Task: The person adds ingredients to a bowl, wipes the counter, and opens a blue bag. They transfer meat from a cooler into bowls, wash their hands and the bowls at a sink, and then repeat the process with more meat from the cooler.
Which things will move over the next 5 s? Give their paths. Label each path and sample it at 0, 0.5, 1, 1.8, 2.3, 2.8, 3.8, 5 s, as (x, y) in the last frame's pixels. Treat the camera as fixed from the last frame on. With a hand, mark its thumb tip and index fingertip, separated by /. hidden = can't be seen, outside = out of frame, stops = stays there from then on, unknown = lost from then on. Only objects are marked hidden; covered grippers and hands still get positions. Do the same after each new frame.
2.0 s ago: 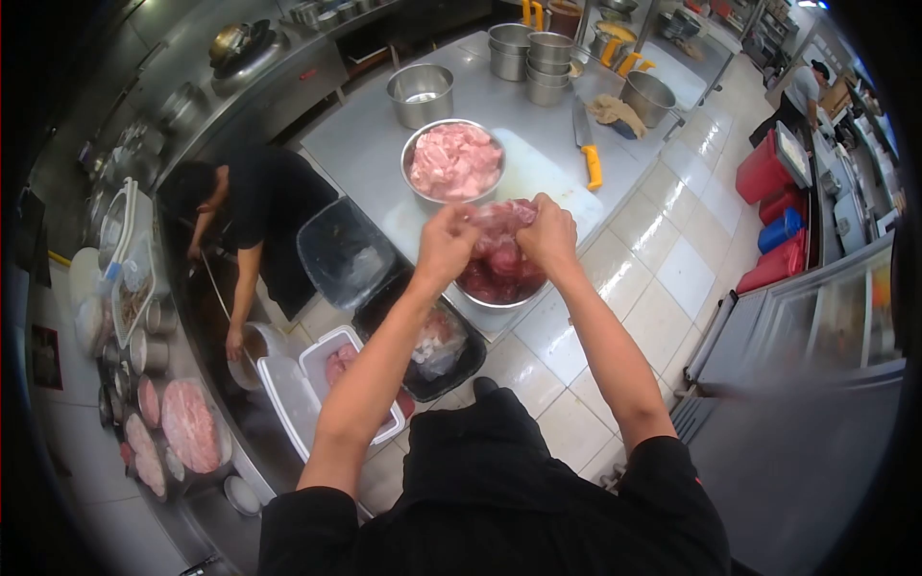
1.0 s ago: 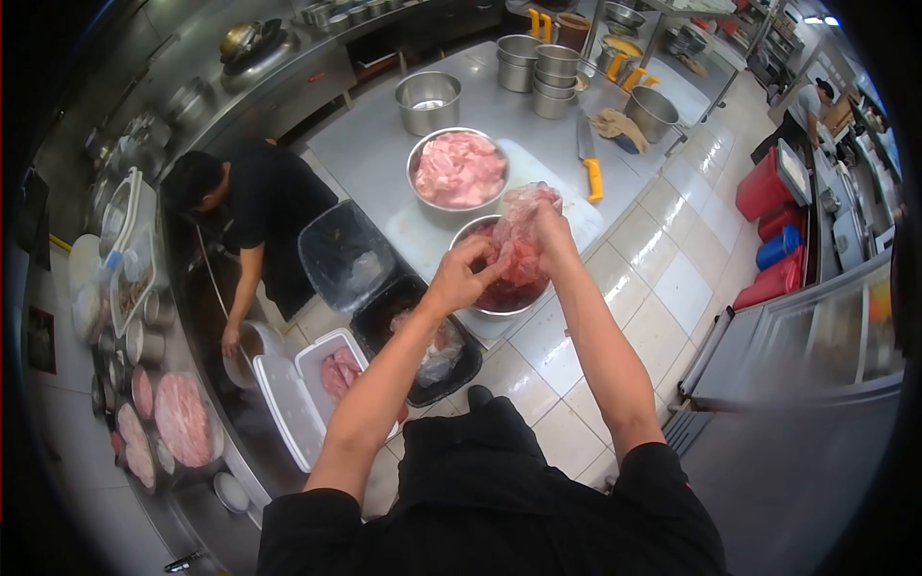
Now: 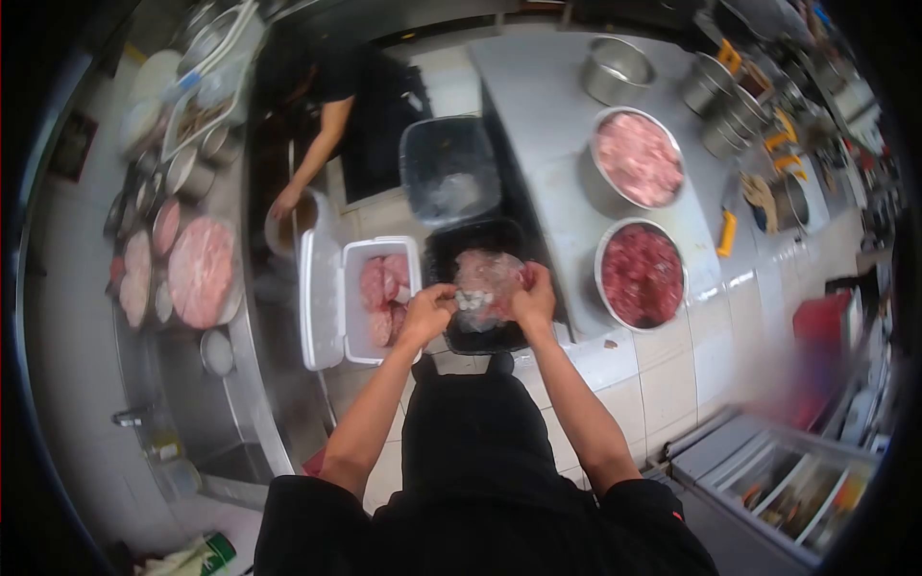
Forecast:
cooler with white hinged lid: (367, 300) (375, 302) (409, 287) stops
left hand: (450, 299)/(450, 288) (320, 331)/(302, 328) (246, 339)/(246, 344) (239, 306)/(237, 299) (254, 305)/(245, 297) (258, 317)/(246, 319) (146, 210)/(153, 210) (160, 203)/(163, 201)
right hand: (511, 276)/(528, 263) (520, 322)/(532, 320) (419, 265)/(428, 275) (269, 242)/(273, 242) (203, 213)/(207, 209) (159, 176)/(163, 176) (162, 181)/(164, 183) (162, 169)/(151, 186)

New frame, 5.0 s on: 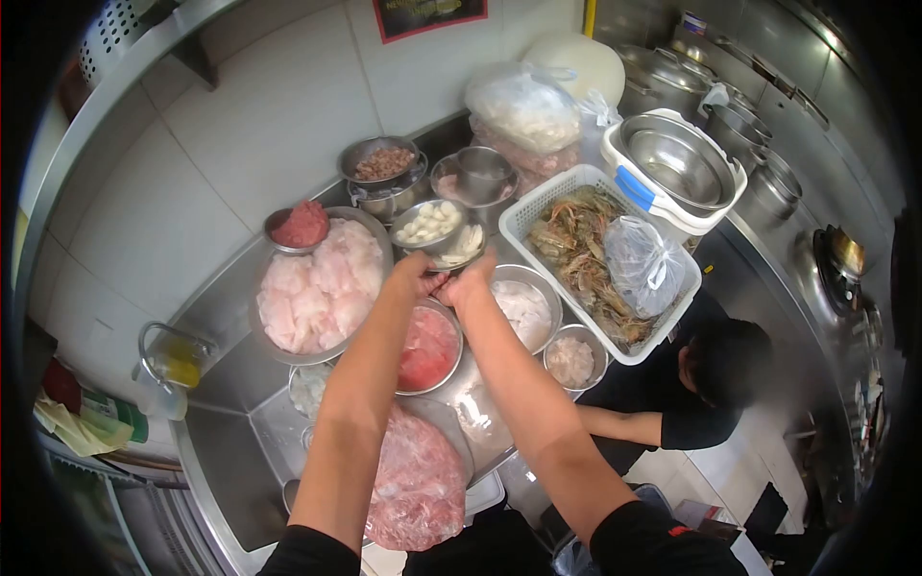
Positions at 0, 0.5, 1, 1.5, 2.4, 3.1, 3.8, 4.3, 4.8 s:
stacked steel bowls of white slices: (436, 232) (430, 233) (359, 323) (500, 455) (499, 417) stops
shallow steel bowl for red meat: hidden hidden (445, 252) (442, 257) (396, 300) (233, 456) (228, 439) outside hidden
left hand: (434, 258)/(440, 252) (424, 269)/(429, 266) (338, 341)/(352, 343) (495, 486)/(503, 481) (452, 497)/(467, 498) (208, 440)/(204, 432) (207, 453)/(209, 442) outside unknown
right hand: (485, 236)/(450, 228) (493, 245)/(456, 232) (476, 234)/(483, 231) (472, 249)/(474, 251) (449, 281)/(457, 285) (220, 444)/(223, 432) (259, 510)/(261, 494) unknown

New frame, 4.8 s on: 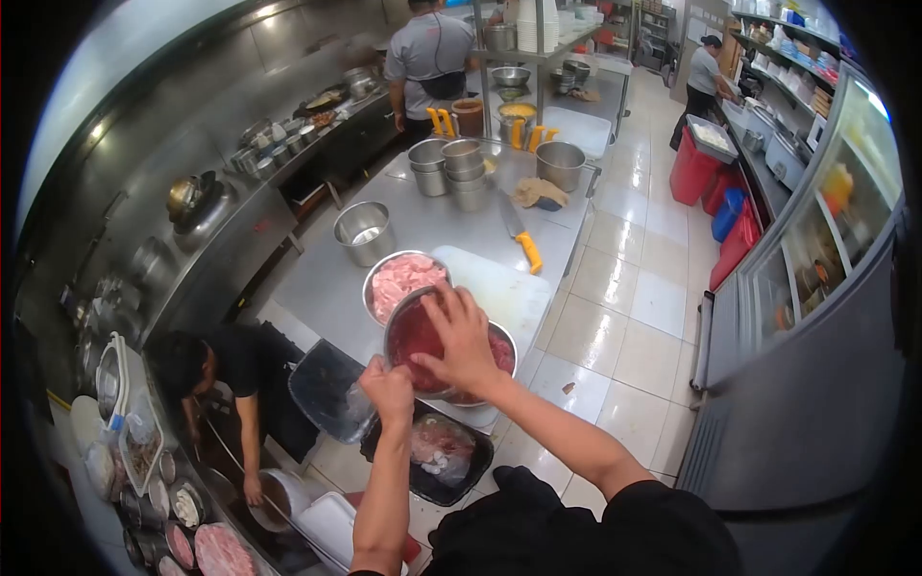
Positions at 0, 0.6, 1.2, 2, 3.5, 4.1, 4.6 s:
shallow steel bowl for red meat: (428, 340) (443, 321) (447, 337) (449, 339) (449, 307) (405, 334) (351, 398)
left hand: (398, 366)/(393, 365) (428, 350)/(426, 359) (444, 370)/(445, 375) (457, 370)/(455, 373) (449, 329)/(449, 337) (370, 356)/(370, 358) (338, 442)/(322, 424)
right hand: (423, 352)/(429, 300) (444, 333)/(468, 288) (447, 347)/(466, 306) (458, 328)/(465, 307) (453, 330)/(478, 305) (479, 337)/(480, 320) (460, 340)/(457, 325)

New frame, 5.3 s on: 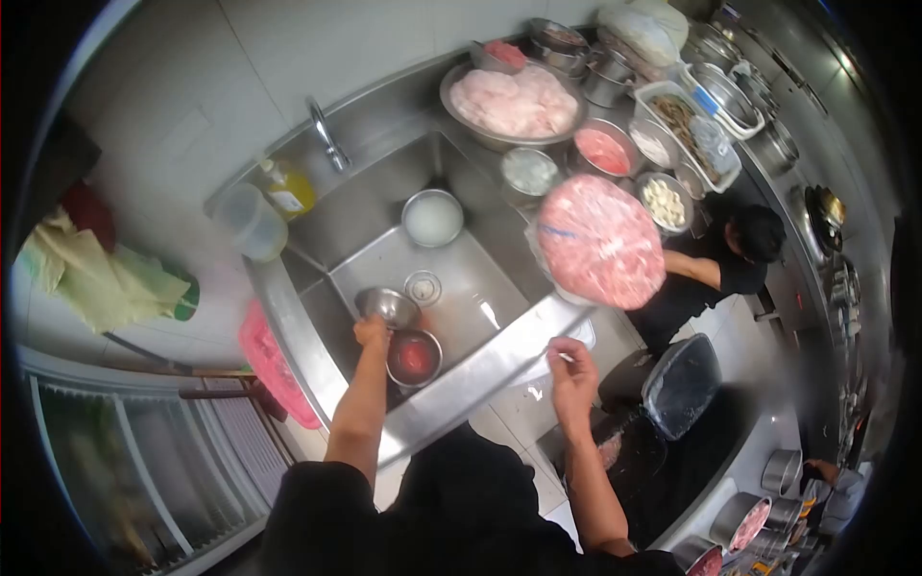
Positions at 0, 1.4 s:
left hand: (373, 311)/(373, 311) (364, 196)/(379, 196)
right hand: (550, 349)/(553, 342) (366, 190)/(360, 191)

